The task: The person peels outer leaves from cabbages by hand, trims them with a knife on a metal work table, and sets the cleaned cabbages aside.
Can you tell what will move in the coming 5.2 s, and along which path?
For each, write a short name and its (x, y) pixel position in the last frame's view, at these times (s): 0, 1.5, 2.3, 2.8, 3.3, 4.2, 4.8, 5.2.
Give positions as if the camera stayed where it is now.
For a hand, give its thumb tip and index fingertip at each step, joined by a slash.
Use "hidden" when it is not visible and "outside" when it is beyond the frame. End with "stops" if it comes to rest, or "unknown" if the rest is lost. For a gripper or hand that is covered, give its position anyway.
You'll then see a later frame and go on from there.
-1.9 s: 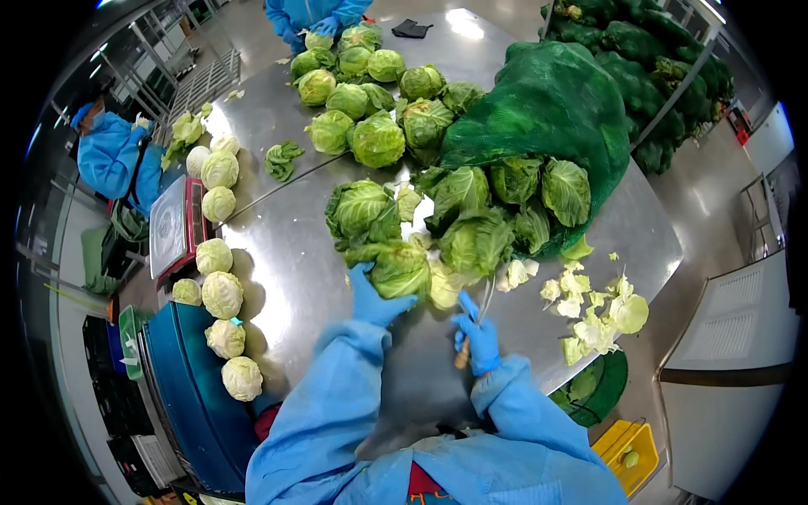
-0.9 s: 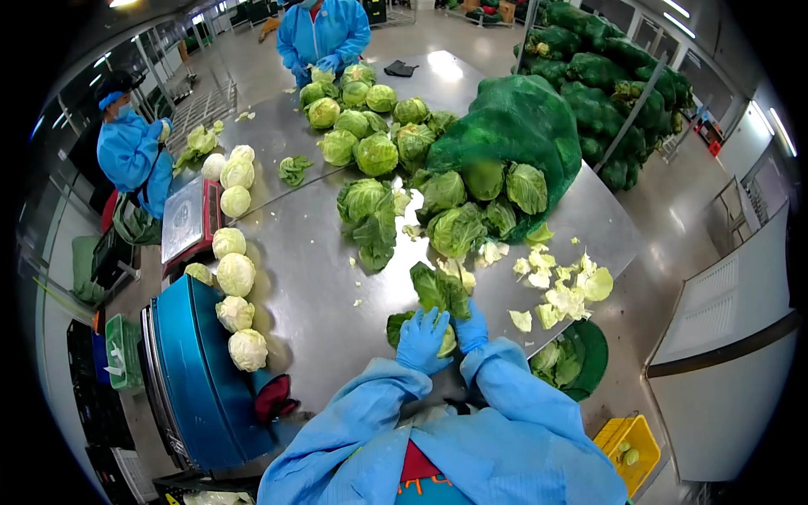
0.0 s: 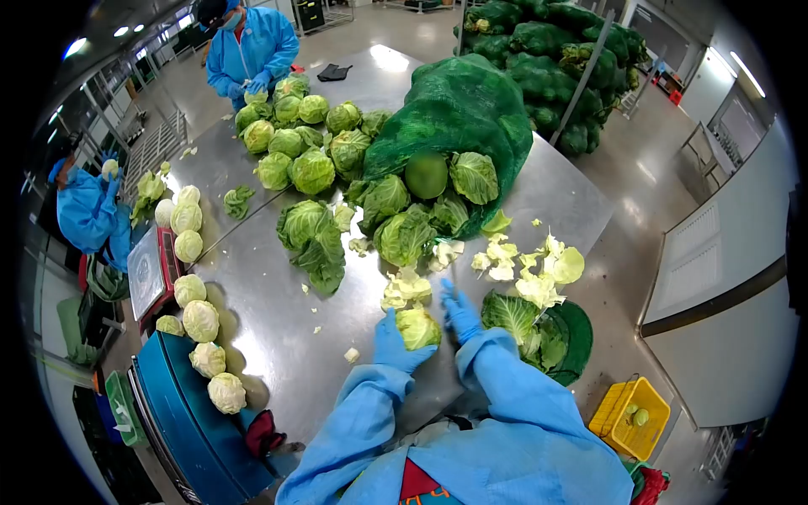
green cabbage: (415, 330) (421, 320) (397, 343) (348, 377) (426, 302) (434, 302) (436, 304) (415, 312)
knife with wooden handle: hidden hidden (450, 303) (366, 331) (513, 306) (444, 292) stops
left hand: (432, 349)/(390, 310) (437, 336)/(401, 309) (408, 368)/(376, 330) (363, 399)/(323, 374) (443, 327)/(405, 294) (451, 323)/(416, 278) (453, 325)/(416, 285) (425, 337)/(391, 296)
right hand: (445, 302)/(447, 286) (451, 329)/(454, 328) (435, 308)/(431, 313) (353, 340)/(343, 334) (511, 293)/(510, 286) (446, 298)/(443, 281) (445, 287)/(447, 284) (525, 286)/(539, 273)

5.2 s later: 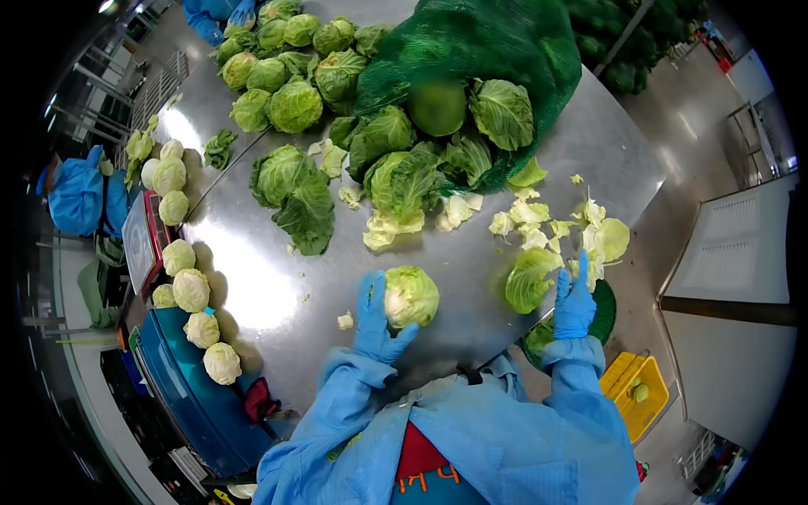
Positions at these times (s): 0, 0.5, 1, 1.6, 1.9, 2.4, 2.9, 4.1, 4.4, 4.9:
green cabbage: (408, 298) (431, 290) (442, 289) (430, 303) (455, 291) (458, 299) (465, 292) (422, 308) (395, 302) (262, 326)
knife with wooden handle: (444, 279) (442, 285) hidden hidden hidden (487, 258) hidden (507, 266) (574, 261) (342, 320)
left hand: (419, 328)/(379, 279) (451, 314)/(412, 267) (462, 311)/(420, 269) (443, 334)/(410, 286) (467, 319)/(439, 259) (463, 332)/(463, 268) (476, 314)/(453, 253) (438, 335)/(398, 284) (396, 318)/(370, 286) (247, 347)/(242, 318)
right hand: (553, 274)/(571, 256) (447, 298)/(455, 262) (454, 265)/(458, 255) (533, 288)/(544, 279) (562, 288)/(577, 270) (474, 281)/(473, 284) (517, 293)/(525, 273) (500, 279)/(507, 272) (557, 278)/(578, 263) (328, 333)/(319, 310)

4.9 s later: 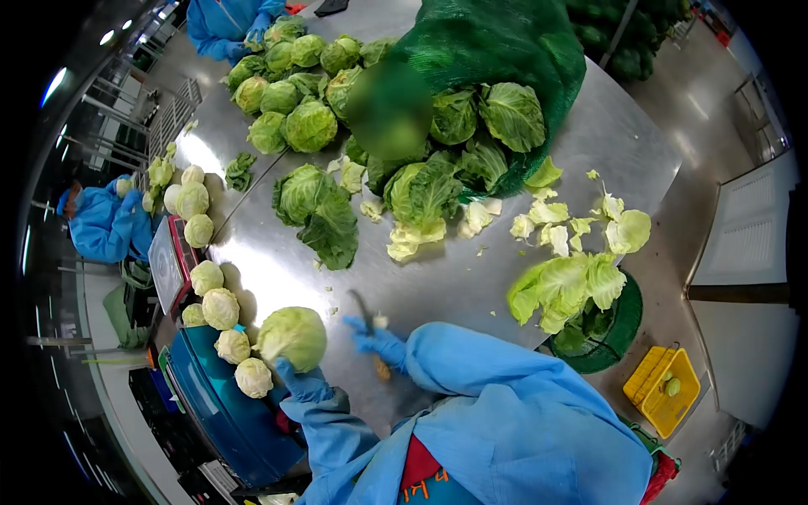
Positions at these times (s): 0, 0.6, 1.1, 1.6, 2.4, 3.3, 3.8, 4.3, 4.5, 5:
green cabbage: (292, 340) (455, 293) (452, 288) (458, 292) (437, 319) (433, 301) (449, 306) (436, 319) (431, 317) (413, 322)
knife with wooden handle: (370, 331) (613, 300) (469, 287) (461, 283) hidden (508, 295) (488, 310) (444, 279) (427, 267) (435, 287)
left hand: (277, 360)/(271, 333) (472, 311)/(433, 272) (464, 315)/(433, 267) (479, 314)/(445, 271) (456, 352)/(418, 298) (446, 328)/(417, 279) (470, 325)/(430, 285) (446, 357)/(428, 296) (447, 339)/(407, 295) (410, 315)/(402, 307)
right hand: (357, 344)/(348, 323) (601, 293)/(600, 281) (475, 308)/(485, 278) (467, 296)/(474, 265) (522, 267)/(525, 263) (508, 318)/(505, 310) (471, 320)/(473, 308) (435, 300)/(435, 276) (432, 288)/(435, 274) (477, 295)/(477, 274)

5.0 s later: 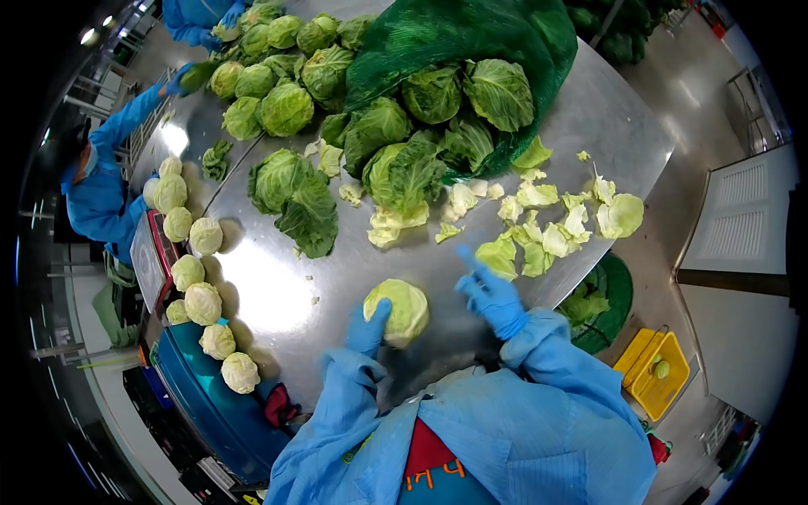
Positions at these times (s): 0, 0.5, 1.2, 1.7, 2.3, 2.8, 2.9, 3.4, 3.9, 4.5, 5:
green cabbage: (396, 312) (411, 301) (408, 305) (422, 309) (431, 304) (432, 302) (427, 306) (431, 304) (435, 302) (407, 321) (404, 301)
knife with wooden handle: (418, 275) (428, 299) (418, 305) (429, 303) (452, 295) (497, 291) (505, 291) (440, 298) (448, 274) (473, 271) (450, 276)
left hand: (392, 305)/(385, 295) (422, 329)/(391, 273) (416, 332)/(371, 283) (445, 331)/(399, 291) (457, 322)/(404, 283) (459, 320)/(404, 280) (455, 330)/(400, 288) (457, 327)/(406, 283) (461, 323)/(409, 279) (426, 350)/(382, 301) (418, 319)/(385, 283)
right hand: (463, 283)/(462, 261) (440, 317)/(447, 319) (431, 325)/(445, 326) (442, 320)/(455, 324) (450, 294)/(455, 321) (464, 276)/(464, 305) (504, 251)/(493, 279) (453, 312)/(466, 322) (453, 281)/(470, 295) (459, 279)/(467, 275) (469, 289)/(475, 254)

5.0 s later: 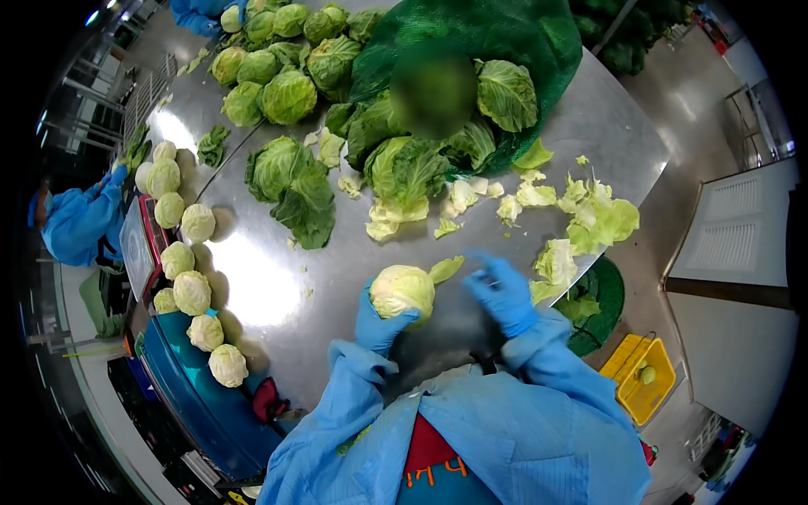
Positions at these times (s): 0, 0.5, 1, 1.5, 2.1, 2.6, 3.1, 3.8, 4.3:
green cabbage: (403, 295) (415, 290) (419, 287) (416, 286) (395, 321) (410, 307) (423, 290) stops
knife with wooden handle: (449, 271) (424, 276) (444, 252) (486, 289) (437, 295) (456, 295) (440, 293) (434, 296) (422, 275)
left hand: (417, 313)/(383, 276) (438, 313)/(392, 271) (441, 312)/(390, 267) (435, 311)/(392, 268) (399, 354)/(375, 301) (427, 330)/(382, 291) (443, 311)/(398, 269) (439, 317)/(399, 271) (440, 309)/(404, 267)
right hand: (469, 285)/(476, 250) (432, 290)/(435, 275) (435, 287)/(432, 268) (473, 281)/(475, 280) (417, 308)/(420, 274) (447, 303)/(458, 308) (451, 307)/(468, 305) (451, 307)/(464, 312) (438, 286)/(456, 295)

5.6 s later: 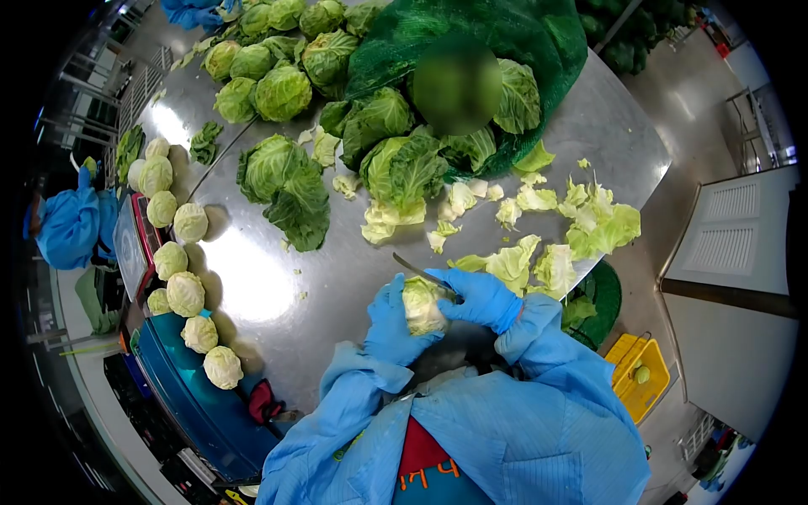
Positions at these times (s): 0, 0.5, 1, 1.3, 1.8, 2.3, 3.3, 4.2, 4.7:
green cabbage: (422, 306) (401, 329) (405, 307) (409, 303) (421, 295) (424, 296) (442, 277) stops
knife with wooden handle: (428, 276) (464, 254) (443, 267) (427, 277) (506, 294) (451, 263) (457, 285) (447, 261) (452, 237)
left hand: (440, 332)/(398, 278) (410, 362)/(381, 307) (409, 342)/(381, 288) (416, 336)/(388, 284) (427, 323)/(394, 277) (415, 318)/(382, 270) (457, 300)/(423, 248) (457, 295)/(425, 246) (458, 299)/(431, 245)
right hand: (442, 305)/(429, 271) (463, 275)/(463, 260) (466, 283)/(464, 248) (434, 315)/(430, 289) (491, 305)/(495, 291) (437, 269)/(437, 253) (470, 299)/(477, 299) (454, 278)/(470, 284) (454, 264)/(460, 249)

